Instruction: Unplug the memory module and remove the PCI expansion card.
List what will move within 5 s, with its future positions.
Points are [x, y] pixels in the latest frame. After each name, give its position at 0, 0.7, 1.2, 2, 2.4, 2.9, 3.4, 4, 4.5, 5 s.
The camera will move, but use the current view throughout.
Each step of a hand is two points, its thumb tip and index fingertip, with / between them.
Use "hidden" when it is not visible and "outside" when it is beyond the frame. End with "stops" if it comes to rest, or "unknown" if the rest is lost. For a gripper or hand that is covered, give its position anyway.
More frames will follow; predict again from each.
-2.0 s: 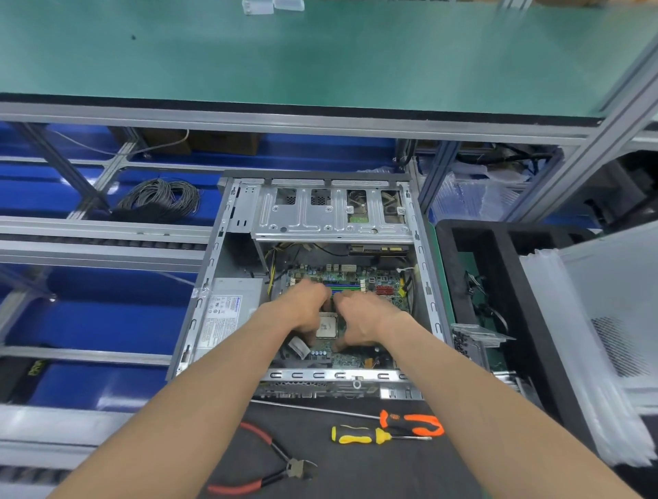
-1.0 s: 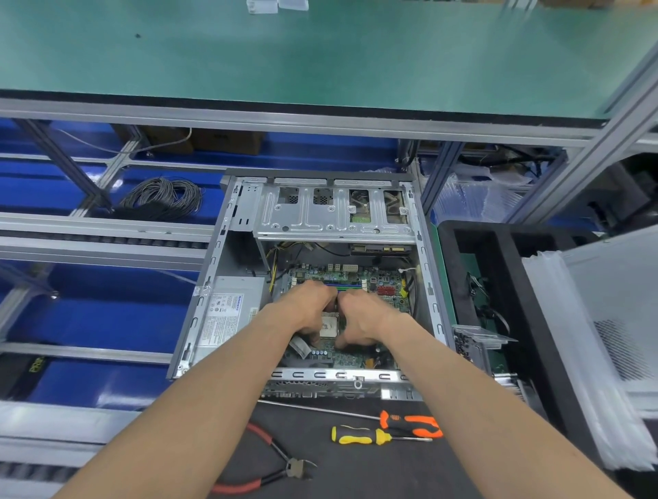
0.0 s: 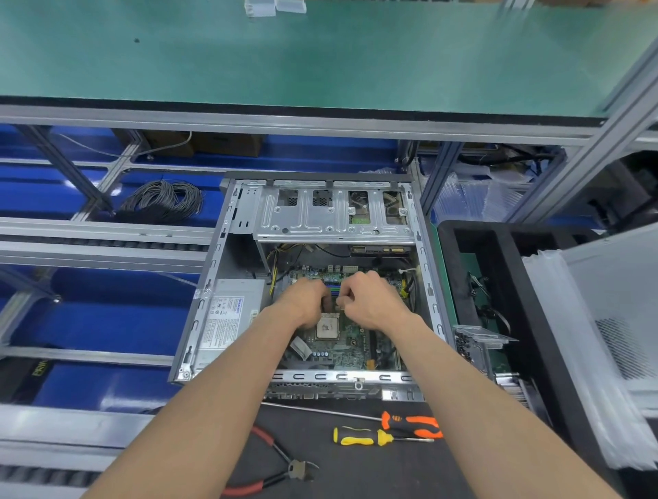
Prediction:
square CPU chip: [328, 327] [330, 328] [332, 328] [333, 325] [329, 305] [352, 268] [385, 248] [482, 280] [457, 306] [461, 308]
left hand: [307, 306]/[327, 308] [324, 348]/[324, 312] [323, 335]/[321, 312] [323, 342]/[318, 315] [323, 321]/[313, 298] [345, 275]/[346, 270] [376, 253]/[378, 248] [370, 264]/[378, 271] [348, 272]/[360, 278] [347, 273]/[360, 277]
right hand: [342, 296]/[342, 303] [339, 298]/[344, 302] [361, 295]/[354, 294] [361, 297]/[355, 296] [362, 286]/[343, 286] [353, 274]/[350, 257] [388, 251]/[393, 233] [489, 280]/[490, 276] [464, 305]/[465, 299] [468, 306]/[471, 300]

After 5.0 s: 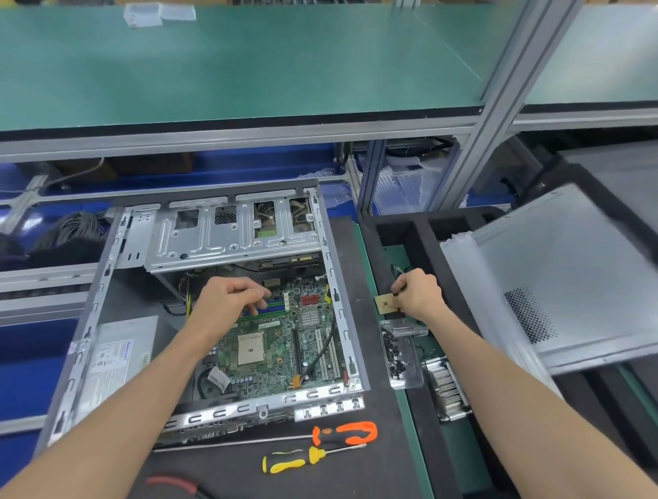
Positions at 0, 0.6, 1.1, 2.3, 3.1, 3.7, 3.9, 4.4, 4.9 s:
left hand: [257, 291]/[270, 294] [242, 282]/[250, 287] [211, 308]/[203, 289] [212, 311]/[205, 307] [192, 297]/[200, 302] [211, 297]/[201, 309] [211, 297]/[199, 310] [203, 304]/[203, 306] [197, 306]/[196, 308]
right hand: [392, 300]/[394, 294] [366, 218]/[368, 219] [268, 314]/[265, 303] [301, 295]/[299, 296] [287, 287]/[295, 297] [292, 287]/[297, 293] [295, 286]/[300, 289] [296, 291]/[298, 297] [295, 287]/[299, 290]

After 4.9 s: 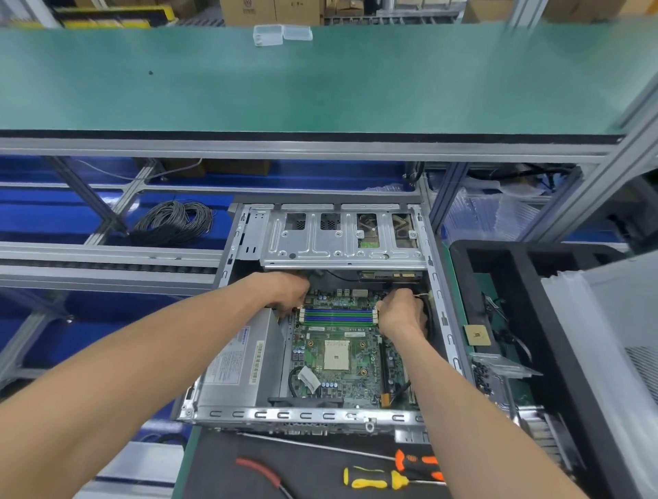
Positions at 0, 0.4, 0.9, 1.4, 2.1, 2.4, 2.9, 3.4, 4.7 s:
green memory module: [338, 311] [338, 310] [337, 307] [342, 311] [418, 283] [493, 265] [483, 288] [468, 291] hidden
left hand: [290, 304]/[288, 306] [309, 307]/[309, 307] [307, 300]/[302, 300] [318, 301]/[310, 303] [409, 240]/[404, 251] [423, 269]/[420, 280] [419, 310]/[417, 319] [405, 318]/[406, 322] [365, 304]/[367, 304]
right hand: [384, 302]/[386, 305] [372, 311]/[362, 300] [376, 304]/[366, 300] [377, 318]/[367, 310] [409, 299]/[415, 316] [480, 281]/[484, 299] [491, 302]/[493, 309] [475, 302]/[479, 302] [431, 261]/[429, 260]

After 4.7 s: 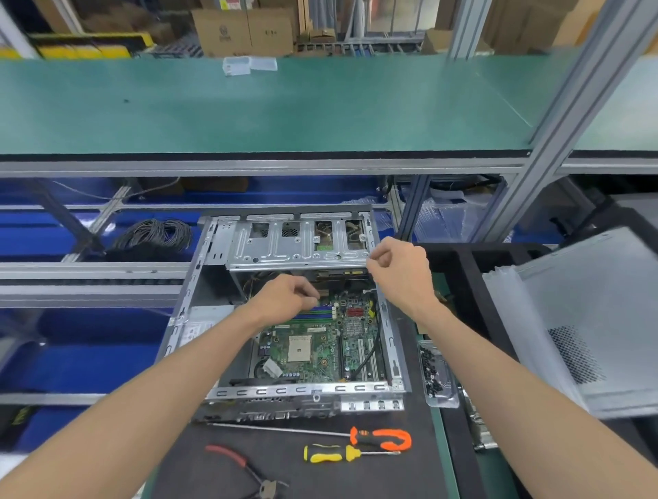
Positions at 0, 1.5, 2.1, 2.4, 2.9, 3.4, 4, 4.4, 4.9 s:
left hand: [318, 299]/[320, 298] [272, 363]/[269, 369] [274, 365]/[275, 377] [280, 370]/[282, 382] [277, 372]/[283, 378] [281, 370]/[301, 388] [278, 366]/[296, 382] [280, 365]/[301, 383] [280, 369]/[294, 381]
right hand: [371, 258]/[370, 257] [334, 368]/[322, 370] [313, 377]/[304, 385] [310, 382]/[300, 387] [315, 372]/[307, 385] [322, 359]/[320, 367] [333, 366]/[327, 371] [332, 363]/[326, 364] [327, 362]/[322, 361]

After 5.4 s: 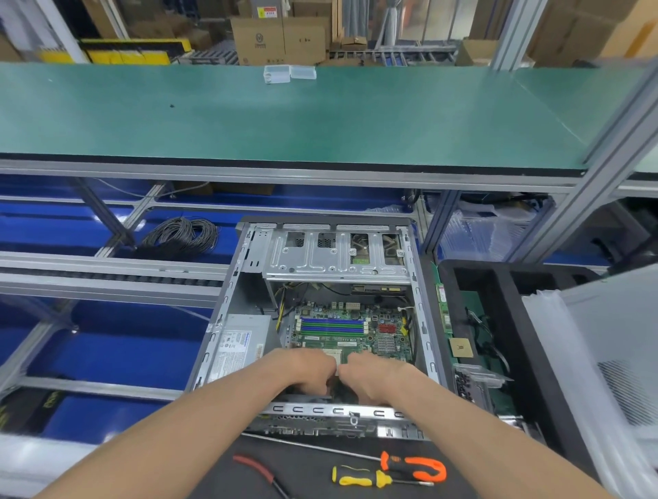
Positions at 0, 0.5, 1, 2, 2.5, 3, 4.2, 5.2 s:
left hand: [317, 384]/[314, 389] [302, 380]/[304, 385] [303, 380]/[304, 384] [297, 383]/[307, 382] [293, 373]/[301, 365] [307, 329]/[314, 329] [299, 320]/[292, 329] [296, 319]/[285, 329]
right hand: [357, 381]/[356, 385] [354, 386]/[352, 379] [357, 384]/[355, 379] [337, 380]/[321, 378] [319, 385]/[306, 389] [311, 397]/[299, 398] [316, 385]/[319, 393] [314, 386]/[317, 397]

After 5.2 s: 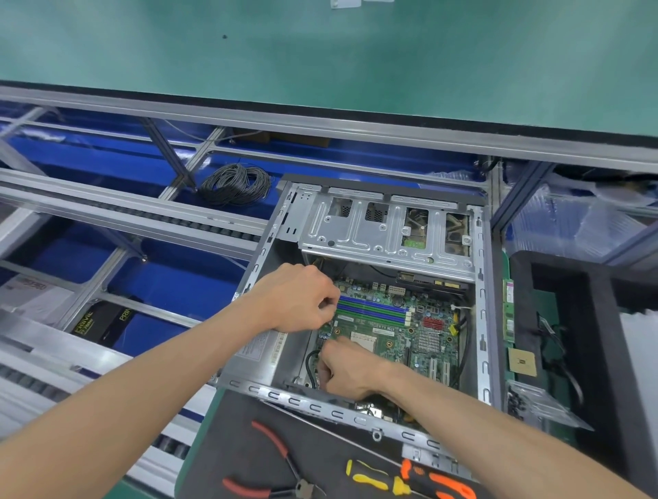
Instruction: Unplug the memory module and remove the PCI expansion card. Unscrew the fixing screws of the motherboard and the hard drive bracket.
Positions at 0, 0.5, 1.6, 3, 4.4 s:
black power cable with white tag: [313, 367] [313, 366] [315, 341] [335, 355] [335, 355]
left hand: [329, 301]/[316, 309] [327, 301]/[311, 307] [326, 307]/[323, 312] [374, 326]/[374, 330] [319, 473]/[335, 472]
right hand: [339, 375]/[340, 390] [338, 377]/[331, 391] [346, 342]/[324, 349] [391, 338]/[390, 326] [455, 494]/[441, 467]

